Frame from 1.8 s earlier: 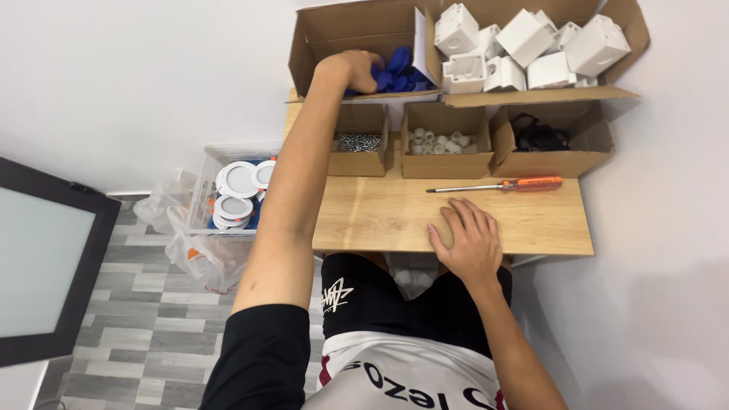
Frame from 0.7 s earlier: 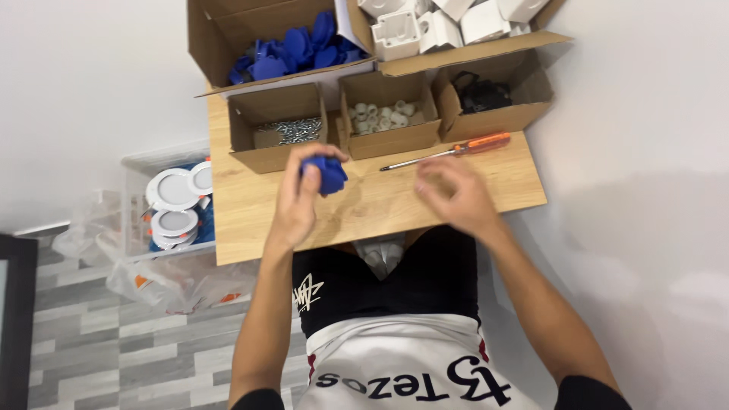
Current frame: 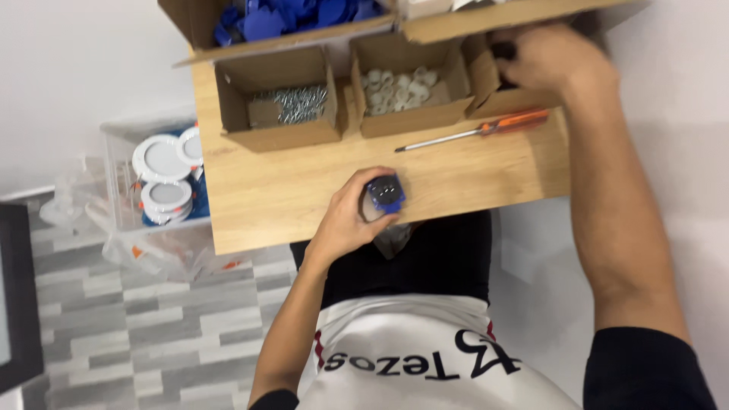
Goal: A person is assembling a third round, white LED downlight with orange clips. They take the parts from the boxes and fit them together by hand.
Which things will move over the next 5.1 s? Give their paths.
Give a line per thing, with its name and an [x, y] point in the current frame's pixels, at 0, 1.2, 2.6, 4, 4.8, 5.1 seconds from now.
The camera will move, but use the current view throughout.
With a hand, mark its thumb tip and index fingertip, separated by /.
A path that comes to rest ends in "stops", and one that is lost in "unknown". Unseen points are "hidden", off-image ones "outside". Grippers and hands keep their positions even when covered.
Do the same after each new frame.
black square rubber gasket: hidden [410, 185] [390, 187] [389, 187] [390, 195] [390, 195]
left hand: [396, 215]/[389, 174] [397, 203]/[399, 184] [377, 192]/[383, 189] [381, 201]/[381, 198] [381, 208]/[381, 209] [387, 214]/[379, 209]
right hand: [498, 64]/[490, 43] [424, 176]/[413, 160] [406, 191]/[401, 188] [401, 191]/[399, 193] [407, 202]/[399, 204] [405, 207]/[400, 207]

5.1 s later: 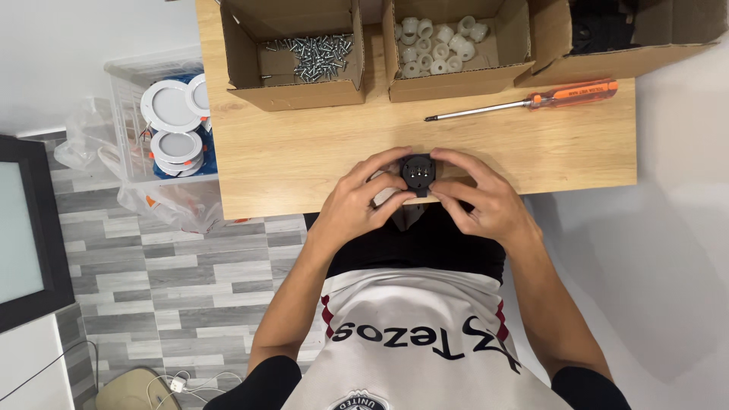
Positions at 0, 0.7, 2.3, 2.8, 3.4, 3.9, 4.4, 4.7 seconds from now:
blue socket with flip lid and black back: [418, 174] [421, 174] [401, 149] [389, 143] [371, 145] [369, 158] [347, 149] [347, 146]
black square rubber gasket: [418, 174] [421, 179] [402, 152] [390, 145] [371, 146] [368, 159] [346, 151] [347, 146]
white square plastic housing: hidden hidden hidden outside [441, 165] [422, 168] [420, 161] [420, 162]
left hand: [413, 195]/[405, 189] [418, 192]/[408, 154] [414, 175]/[403, 125] [404, 167]/[388, 122] [362, 173]/[359, 113] [344, 157]/[363, 122] [331, 159]/[339, 117] [310, 139]/[356, 119]
right hand: [434, 188]/[428, 188] [435, 164]/[433, 160] unknown

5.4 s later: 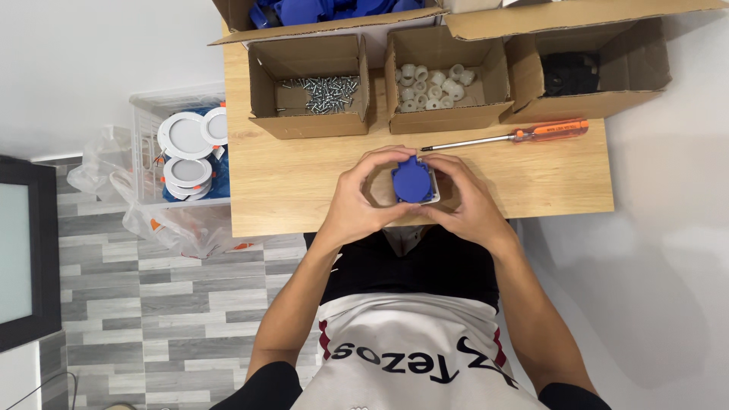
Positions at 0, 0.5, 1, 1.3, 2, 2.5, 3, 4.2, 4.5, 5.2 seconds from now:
small white threaded plastic nut: hidden hidden hidden hidden hidden hidden [410, 72] [445, 146] [455, 166] [460, 187]
left hand: [423, 210]/[411, 155] [425, 210]/[416, 154] [430, 213]/[417, 155] [430, 208]/[419, 160] [431, 206]/[421, 161] [413, 209]/[417, 173] [425, 211]/[425, 173] [414, 214]/[402, 163] [414, 211]/[408, 163] [427, 205]/[422, 171]
right hand: [413, 209]/[424, 160] [414, 208]/[425, 159] [415, 210]/[426, 159] [415, 206]/[425, 160] [431, 187]/[432, 130] [413, 77]/[403, 63] [413, 76]/[403, 72] [411, 219]/[410, 180] [430, 192]/[418, 163] [451, 197]/[459, 181]

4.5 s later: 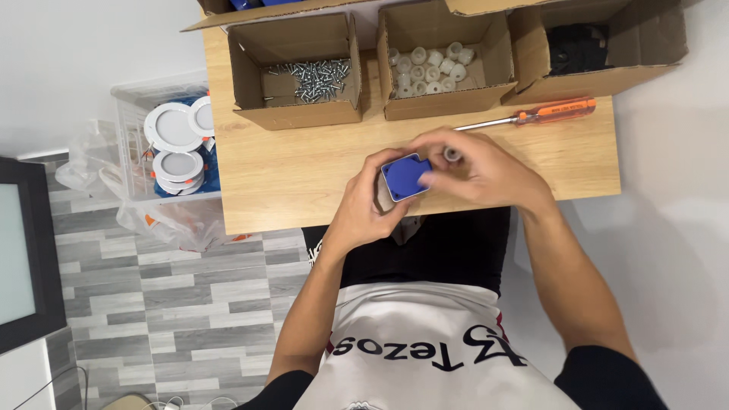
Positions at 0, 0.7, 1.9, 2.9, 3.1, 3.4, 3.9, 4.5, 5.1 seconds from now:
blue socket with flip lid and black back: [406, 177] [405, 179] [405, 177] [403, 193] [405, 194] [401, 190] [401, 196] [409, 186] [412, 183]
small white threaded plastic nut: [452, 153] [458, 174] [436, 174] [433, 173] [433, 174] [434, 178] [432, 179] hidden hidden
left hand: [411, 201]/[403, 151] [424, 194]/[418, 160] [417, 195]/[405, 162] [407, 194]/[408, 189] [406, 193]/[409, 190] [410, 198]/[399, 183] [414, 204]/[399, 190] [419, 200]/[410, 178] [419, 202]/[412, 170]
right hand: [427, 181]/[413, 150] [449, 184]/[457, 167] [439, 179]/[436, 165] [435, 176]/[436, 170] [438, 171]/[437, 174] [441, 187]/[435, 167] [433, 185]/[434, 173] [454, 166]/[454, 156] [542, 131]/[538, 124]

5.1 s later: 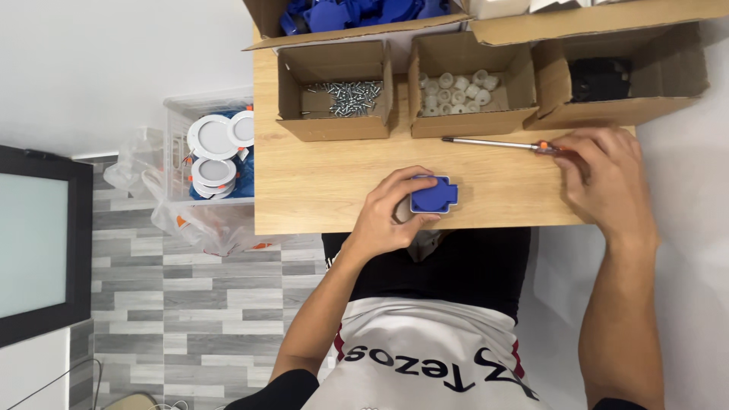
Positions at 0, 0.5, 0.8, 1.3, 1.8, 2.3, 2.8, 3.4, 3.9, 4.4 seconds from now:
orange-handled screwdriver: [533, 147] [538, 168] [509, 114] [391, 76] [402, 74] [484, 99] [519, 139] [521, 151] [539, 166] [512, 154]
small silver screw: hidden hidden hidden hidden [350, 81] [365, 92] [387, 128] [391, 139] [414, 167] [446, 186]
left hand: [439, 214]/[434, 182] [435, 211]/[440, 180] [434, 210]/[440, 180] [435, 211]/[439, 179] [438, 213]/[439, 179] [386, 167]/[377, 145] [398, 130]/[387, 117] [401, 138]/[395, 131] [421, 162]/[419, 159] [462, 223]/[452, 172]
right hand: [561, 155]/[557, 148] [588, 172]/[632, 157] [576, 130]/[620, 106] [402, 84]/[402, 58] [418, 82]/[426, 53] [537, 98]/[582, 88] [588, 141]/[639, 129] [585, 167]/[638, 147] [605, 177]/[672, 117] [531, 145]/[591, 70]

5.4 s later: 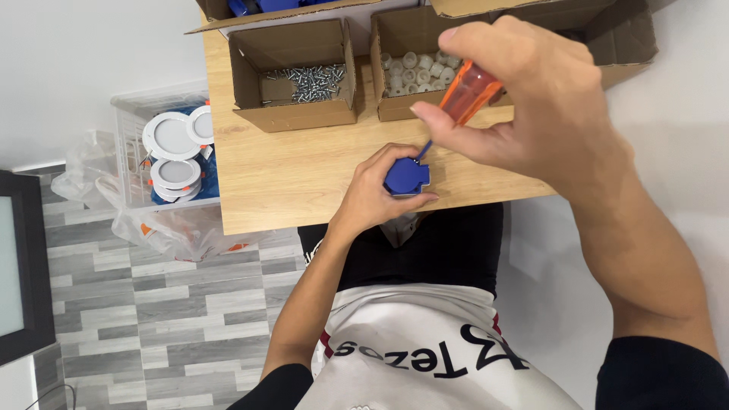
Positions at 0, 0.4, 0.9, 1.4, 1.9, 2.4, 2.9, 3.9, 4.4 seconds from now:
orange-handled screwdriver: [449, 116] [436, 124] [446, 124] [437, 126] [434, 130] [438, 133] [432, 136] [432, 124] [440, 127]
right hand: [418, 97]/[448, 48] [446, 122]/[422, 50] [416, 123]/[453, 72] [402, 127]/[431, 66] [440, 125]/[438, 68] [390, 116]/[432, 84] [448, 138]/[413, 95] [431, 123]/[412, 58] [425, 125]/[433, 67]

